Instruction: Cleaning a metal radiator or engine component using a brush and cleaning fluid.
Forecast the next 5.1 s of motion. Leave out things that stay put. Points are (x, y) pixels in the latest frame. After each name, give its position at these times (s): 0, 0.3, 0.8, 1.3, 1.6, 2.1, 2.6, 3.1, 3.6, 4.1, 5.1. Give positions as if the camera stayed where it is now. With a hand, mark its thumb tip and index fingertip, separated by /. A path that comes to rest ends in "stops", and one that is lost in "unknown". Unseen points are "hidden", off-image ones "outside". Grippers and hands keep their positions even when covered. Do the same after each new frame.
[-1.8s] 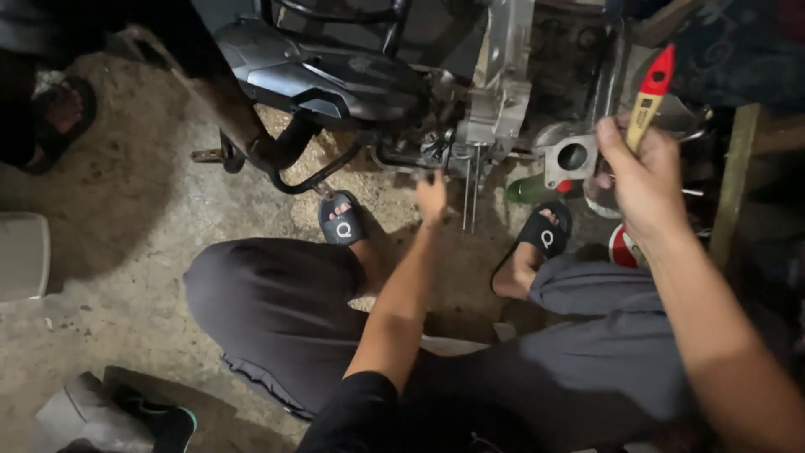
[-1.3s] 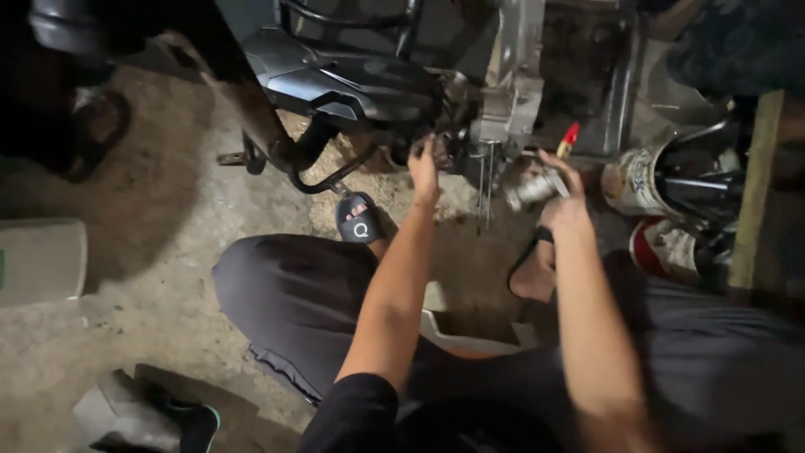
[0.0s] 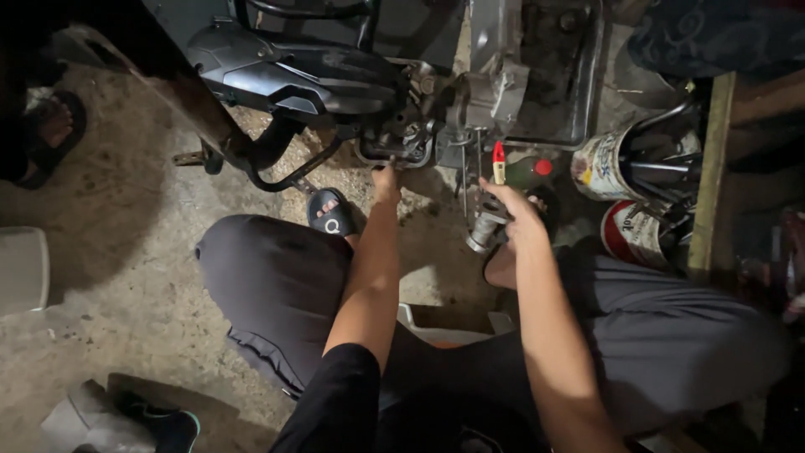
paintbrush with red-tipped wooden handle: (499, 174) (487, 178) (483, 177) (487, 178) (483, 178) (486, 174) (492, 172) (488, 169) (486, 170) (484, 169) (468, 173)
flanged metal intake pipe: (487, 226) (475, 230) (473, 231) (482, 232) (474, 233) (472, 225) (466, 223) (434, 226) (383, 193) (391, 178) (390, 196)
small metal tray of engine parts: (400, 126) (400, 125) (404, 139) (400, 148) (407, 158) (406, 158) (407, 159) (407, 159) (407, 159) (407, 159) (403, 165)
left hand: (394, 157)/(384, 166) (396, 154)/(381, 167) (395, 166)/(376, 180) (387, 170)/(372, 177) (394, 178)/(380, 189) (400, 185)/(388, 193) (453, 211)/(457, 215) (442, 247)/(443, 236) (377, 186)/(364, 188) (394, 181)/(373, 174) (370, 199)/(365, 196)
right hand: (480, 174)/(526, 192) (461, 178)/(479, 188) (460, 181)/(467, 191) (472, 183)/(482, 195) (462, 179)/(475, 189) (454, 182)/(473, 191) (468, 174)/(473, 192) (463, 177)/(461, 195) (464, 178)/(461, 197) (462, 179)/(464, 195) (456, 181)/(467, 202)

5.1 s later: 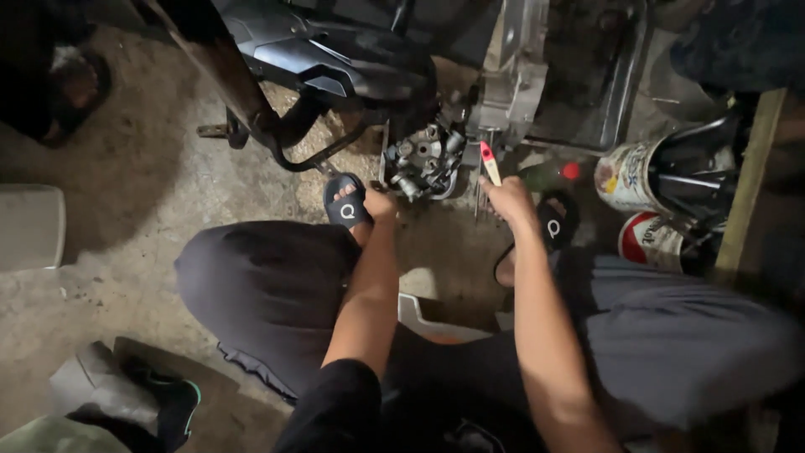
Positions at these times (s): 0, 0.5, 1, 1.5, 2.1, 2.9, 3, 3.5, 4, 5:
paintbrush with red-tipped wooden handle: (492, 170) (492, 170) (491, 165) (505, 163) (491, 166) (497, 167) (498, 167) (487, 168) (601, 46) outside
left hand: (386, 188)/(381, 184) (411, 122)/(407, 133) (410, 113)/(404, 125) (412, 109)/(402, 128) (397, 122)/(379, 126) (397, 179)/(378, 172) (393, 179)/(376, 170) (380, 192)/(369, 182) (424, 185)/(410, 165) (609, 113)/(612, 100)
right hand: (480, 177)/(488, 199) (475, 182)/(483, 194) (475, 173)/(484, 192) (488, 166)/(492, 193) (480, 174)/(486, 193) (481, 171)/(488, 192) (482, 172)/(486, 194) (474, 178)/(488, 189) (566, 59)/(576, 86) outside

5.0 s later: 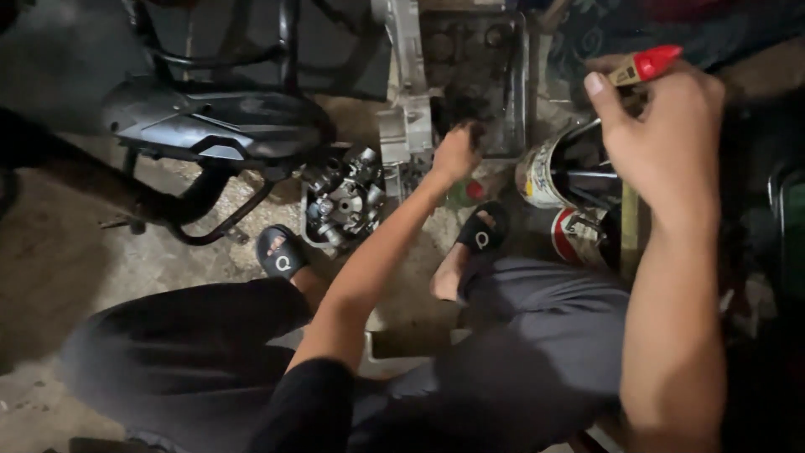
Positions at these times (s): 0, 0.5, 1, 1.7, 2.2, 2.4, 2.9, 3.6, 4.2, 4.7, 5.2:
paintbrush with red-tipped wooden handle: (625, 74) (650, 91) (652, 95) (538, 105) (418, 207) (398, 235) (383, 256) (434, 185) (431, 173) (458, 200) (446, 188)
curved metal clutch shoe: hidden (457, 113) (459, 107) (444, 119) (330, 197) (325, 202) (324, 209) (278, 184) (291, 178) (274, 178) (253, 183)
left hand: (482, 142)/(484, 128) (452, 131)/(450, 136) (463, 131)/(463, 142) (442, 139)/(446, 120) (284, 190)/(299, 178) (277, 192)/(295, 177) (303, 207)/(321, 167) (252, 172)/(263, 137) (273, 177)/(280, 142) (279, 185)/(264, 150) (234, 169)/(265, 151)
right hand: (597, 78)/(596, 70) (609, 82)/(608, 65) (614, 86)/(608, 78) (538, 129)/(516, 119) (373, 233)/(375, 188) (357, 220)/(355, 199) (336, 234)/(343, 217) (407, 184)/(418, 186) (411, 173)/(417, 163) (457, 212)/(459, 185) (447, 207)/(460, 194)

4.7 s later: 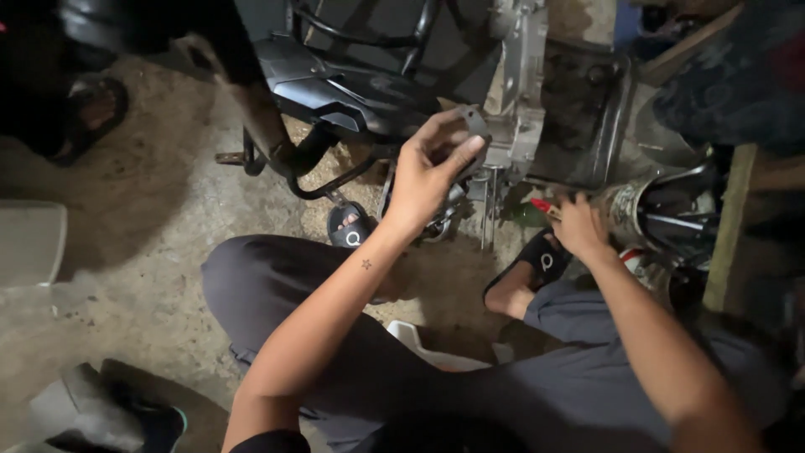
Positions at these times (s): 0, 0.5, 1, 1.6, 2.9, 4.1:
paintbrush with red-tipped wooden handle: (555, 211) (559, 195) (624, 199) (602, 189) (579, 193) (606, 153)
curved metal clutch shoe: (473, 136) (452, 136) (480, 174) (485, 176) (461, 173) (462, 171)
green plastic bottle with red cap: (535, 211) (550, 217) (533, 178) (554, 175) (548, 237) (557, 203)
left hand: (483, 142)/(466, 111) (456, 117)/(463, 112) (529, 217)/(514, 154) (529, 225)/(510, 152) (453, 133)/(488, 160) (459, 145)/(481, 151)
right hand: (552, 222)/(558, 197) (557, 211)/(569, 203) (563, 180)/(591, 167) (525, 181)/(551, 161) (540, 225)/(552, 205) (595, 164)/(611, 153)

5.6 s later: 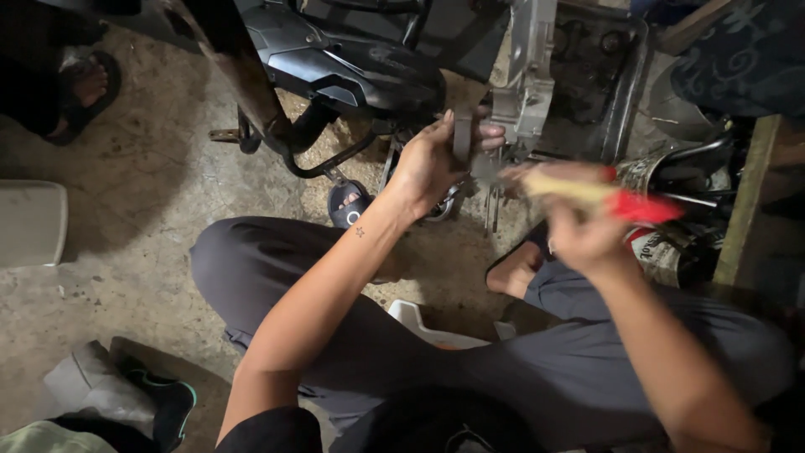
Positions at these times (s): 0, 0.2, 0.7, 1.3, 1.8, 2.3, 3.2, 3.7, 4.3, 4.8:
paintbrush with red-tipped wooden handle: (572, 191) (650, 131) (663, 130) (620, 159) (561, 178) (556, 196) (552, 194) (646, 151) (641, 127) (606, 148)
curved metal clutch shoe: (463, 136) (468, 130) (478, 140) (489, 157) (487, 154) (484, 150) (477, 151) (477, 150) (482, 154) (478, 175)
left hand: (450, 109)/(484, 109) (457, 113)/(485, 111) (471, 115)/(511, 126) (488, 132)/(513, 141) (482, 134)/(496, 137) (479, 134)/(495, 133) (479, 133)/(495, 130) (463, 116)/(507, 137) (471, 136)/(511, 134) (482, 153)/(493, 192)
right hand: (545, 182)/(547, 176) (636, 126)/(632, 117) (623, 130)/(619, 122) (575, 149)/(583, 139) (525, 167)/(528, 155) (522, 171)/(523, 160) (522, 170)/(523, 160) (610, 149)/(621, 132) (641, 120)/(630, 123) (567, 152)/(571, 140)

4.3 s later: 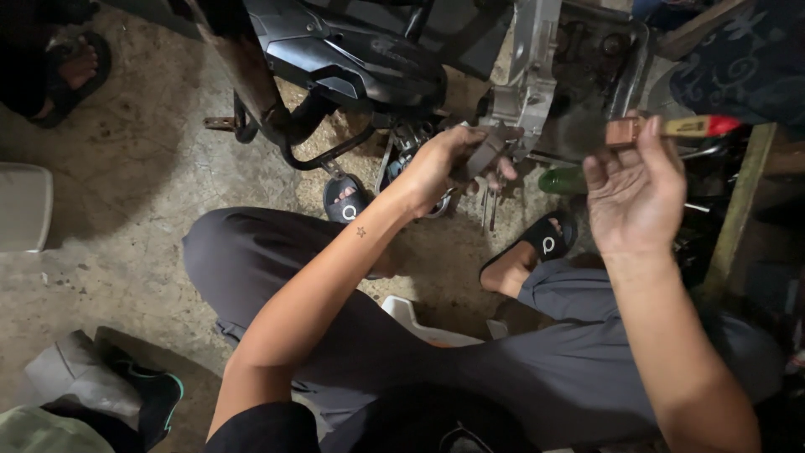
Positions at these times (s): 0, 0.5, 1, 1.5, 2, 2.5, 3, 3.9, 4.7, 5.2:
paintbrush with red-tipped wooden handle: (648, 130) (613, 150) (606, 164) (648, 177) (665, 156) (569, 196) (560, 192) (585, 190) (587, 192) (602, 184)
curved metal clutch shoe: (485, 151) (481, 173) (479, 175) (484, 167) (504, 136) (510, 137) (508, 129) (500, 126) (497, 131) (493, 126)
left hand: (476, 132)/(515, 133) (487, 150)/(497, 190) (486, 159)/(495, 198) (488, 149)/(496, 188) (498, 158)/(504, 115) (506, 182)/(508, 106) (506, 171)/(501, 97) (500, 129)/(500, 87) (495, 131)/(492, 97) (495, 124)/(491, 91)
right hand: (648, 122)/(637, 125) (574, 152)/(578, 140) (559, 157)/(560, 155) (589, 166)/(592, 162) (622, 137)/(634, 125) (528, 180)/(531, 174) (529, 175)/(533, 165) (551, 166)/(551, 157) (542, 168)/(542, 156) (553, 161)/(559, 150)

